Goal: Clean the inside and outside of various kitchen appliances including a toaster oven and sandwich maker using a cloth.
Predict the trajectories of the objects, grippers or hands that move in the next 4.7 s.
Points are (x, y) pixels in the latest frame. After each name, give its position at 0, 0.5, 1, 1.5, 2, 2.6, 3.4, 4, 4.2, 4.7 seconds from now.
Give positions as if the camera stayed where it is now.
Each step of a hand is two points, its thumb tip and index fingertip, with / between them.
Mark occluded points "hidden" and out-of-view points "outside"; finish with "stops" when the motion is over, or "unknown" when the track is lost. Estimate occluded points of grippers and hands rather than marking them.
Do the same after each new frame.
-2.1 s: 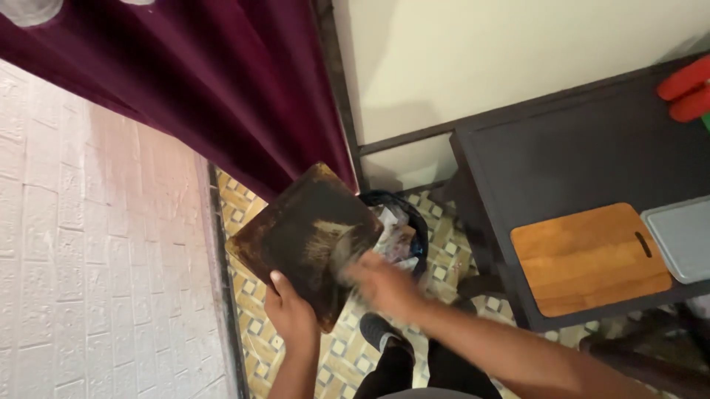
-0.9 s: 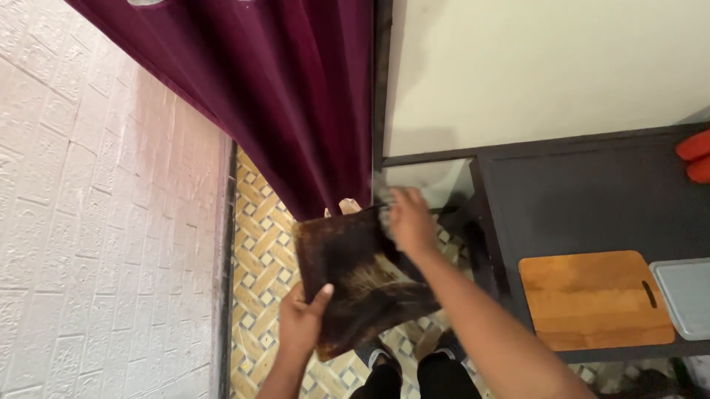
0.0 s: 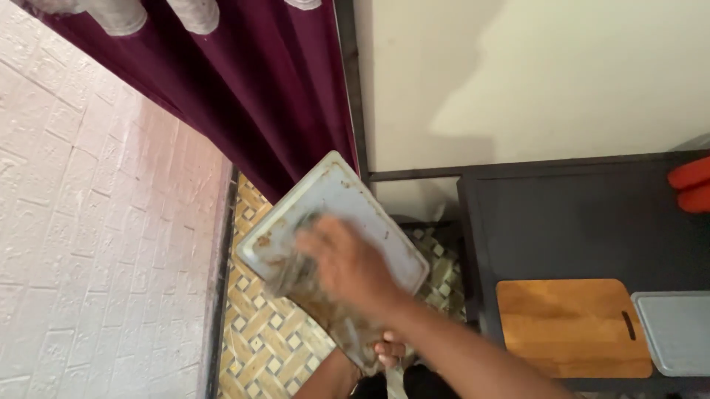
burnt metal baking tray: (333, 249) (377, 237) (401, 254) (373, 252) (388, 286) (368, 225) outside outside outside outside
grey checked cloth: (297, 257) (446, 279) (465, 243) (413, 237) (389, 215) (381, 233) (513, 320) outside outside outside
left hand: (377, 301)/(394, 304) (348, 285)/(361, 293) (348, 268)/(350, 262) (332, 287)/(338, 292) (330, 299)/(329, 300) (308, 209)/(326, 220) (474, 293)/(468, 312) outside outside outside
right hand: (326, 258)/(305, 241) (451, 259)/(438, 251) (468, 235)/(471, 215) (421, 241)/(419, 230) (390, 208)/(382, 190) (406, 271)/(398, 249) (510, 360)/(525, 334) outside outside outside

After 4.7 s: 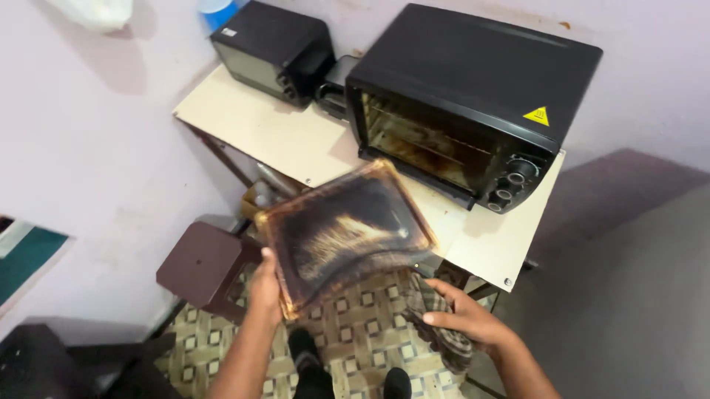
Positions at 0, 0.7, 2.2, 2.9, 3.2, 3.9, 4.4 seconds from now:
burnt metal baking tray: (345, 235) (266, 147) (269, 141) stops
grey checked cloth: (439, 324) (415, 231) (400, 143) (408, 137) (411, 135) (435, 140) (459, 153)
left hand: (265, 251)/(288, 251) (232, 184)/(247, 185) (349, 160)/(346, 156) (349, 160)/(348, 159) stops
right hand: (429, 314)/(425, 285) (439, 218)/(424, 214) (401, 159)/(403, 146) (460, 142)/(471, 133) (434, 136)/(442, 132) (441, 126)/(452, 117) (425, 126)/(441, 121)

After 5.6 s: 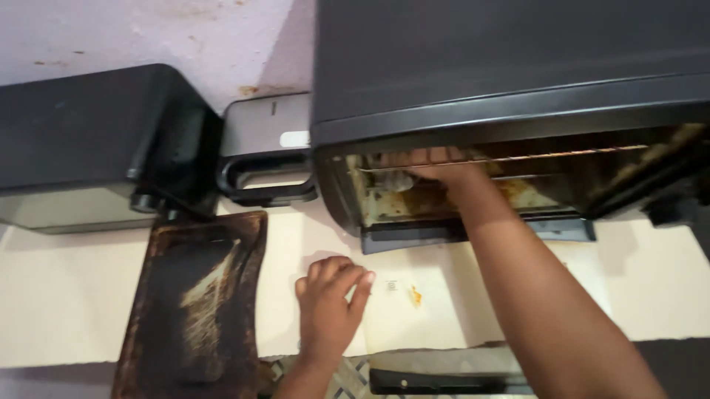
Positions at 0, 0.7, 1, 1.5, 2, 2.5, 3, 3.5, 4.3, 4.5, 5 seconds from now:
grey checked cloth: (390, 177) (413, 177) (467, 194) (429, 194) (404, 211) (498, 212) (401, 392) (440, 285) (429, 269) (468, 267) (472, 272)
left hand: (371, 277)/(364, 273) (369, 278)/(362, 275) (366, 283)/(359, 280) (368, 281)/(361, 278) (351, 272)/(355, 268) (351, 270)/(356, 266) (364, 276)/(355, 266) (375, 286)/(356, 276) (372, 286)/(353, 279) (374, 289)/(354, 274) (399, 309)/(408, 290)
right hand: (406, 120)/(412, 103) (421, 128)/(424, 110) (465, 180)/(477, 154) (404, 228)/(403, 218) (393, 229)/(397, 223) (511, 226)/(505, 202) outside/(406, 386) (438, 299)/(428, 280) (422, 282)/(417, 276) (460, 270)/(459, 261) (463, 271)/(464, 263)

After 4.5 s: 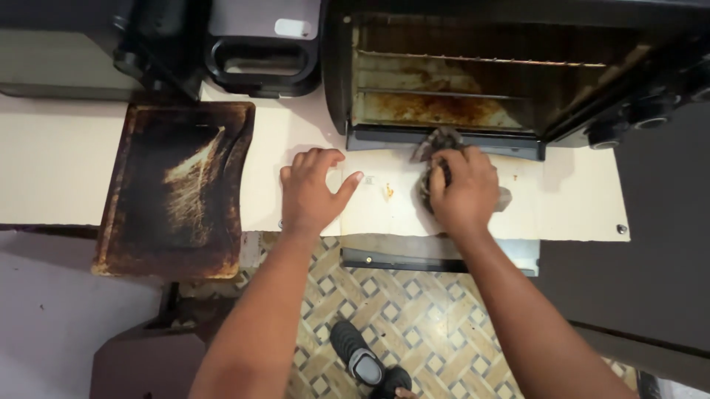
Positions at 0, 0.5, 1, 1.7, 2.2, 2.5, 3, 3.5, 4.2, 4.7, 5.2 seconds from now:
grey checked cloth: (444, 164) (447, 169) (445, 169) (448, 167) (447, 170) (447, 170) (445, 168) (446, 166) (416, 188) stops
left hand: (359, 177)/(343, 162) (379, 195)/(390, 180) (383, 200)/(393, 188) (383, 207)/(393, 194) (380, 210)/(392, 197) (377, 208)/(389, 196) (378, 214)/(390, 203) (396, 264)/(383, 262) (516, 181)/(520, 178) (500, 187)/(509, 183) (502, 185)/(507, 183)
right hand: (436, 166)/(437, 159) (439, 168)/(441, 161) (439, 167)/(442, 161) (440, 167)/(441, 161) (439, 167)/(440, 162) (439, 169)/(441, 163) (438, 169)/(440, 163) (438, 169)/(441, 162) (411, 203)/(415, 187) (410, 204)/(414, 190) (412, 206)/(417, 193)

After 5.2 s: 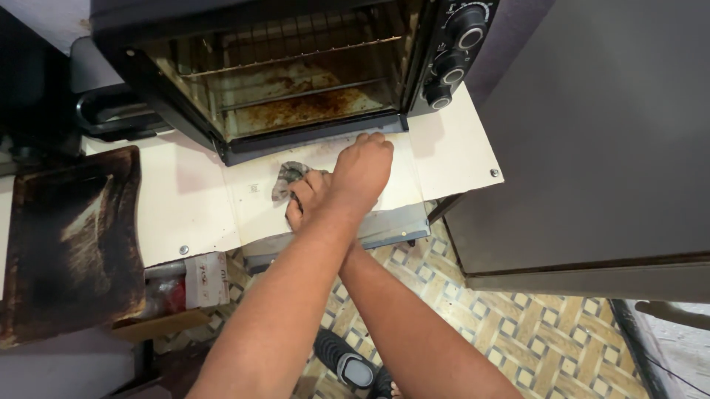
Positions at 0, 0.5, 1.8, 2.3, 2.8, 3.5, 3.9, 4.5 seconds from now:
grey checked cloth: (293, 183) (299, 186) (382, 227) (385, 236) (369, 226) (402, 252) (355, 122) (321, 87)
left hand: (375, 162)/(381, 159) (262, 152)/(251, 156) (229, 190)/(210, 207) (232, 190)/(211, 206) (231, 191)/(211, 206) (232, 189)/(212, 203) (230, 190)/(210, 204) (225, 187)/(212, 202)
right hand: (291, 202)/(293, 189) (288, 203)/(290, 181) (376, 229)/(384, 211) (380, 236)/(381, 227) (370, 228)/(371, 215) (376, 229)/(378, 229) (335, 116)/(362, 96) (309, 66)/(319, 51)

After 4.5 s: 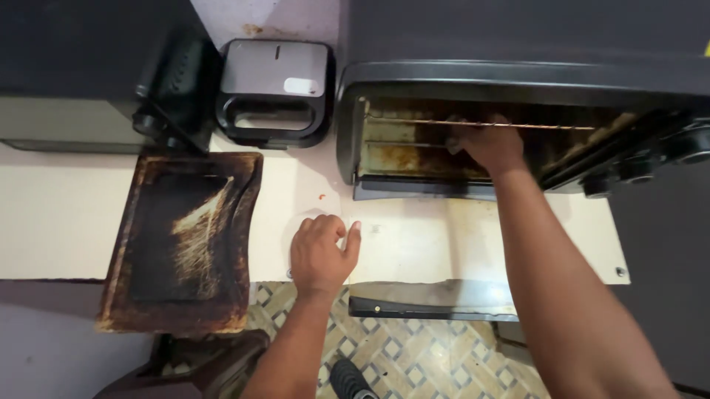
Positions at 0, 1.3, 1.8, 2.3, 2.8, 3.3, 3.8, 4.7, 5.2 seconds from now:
grey checked cloth: (459, 141) (384, 162) (379, 177) (431, 191) (391, 202) (413, 219) (391, 211) (414, 178) hidden
left hand: (356, 225)/(341, 238) (339, 223)/(334, 216) (325, 220)/(305, 193) (327, 217)/(310, 187) (340, 228)/(334, 235) (342, 225)/(336, 224) (342, 228)/(337, 224) (339, 222)/(338, 214) (322, 193)/(332, 219)
right hand: (456, 119)/(467, 105) (398, 178)/(397, 144) (381, 188)/(386, 157) (435, 191)/(427, 165) (387, 195)/(401, 175) (403, 207)/(386, 185) (371, 199)/(361, 167) (400, 173)/(404, 157) (402, 343)/(392, 330)

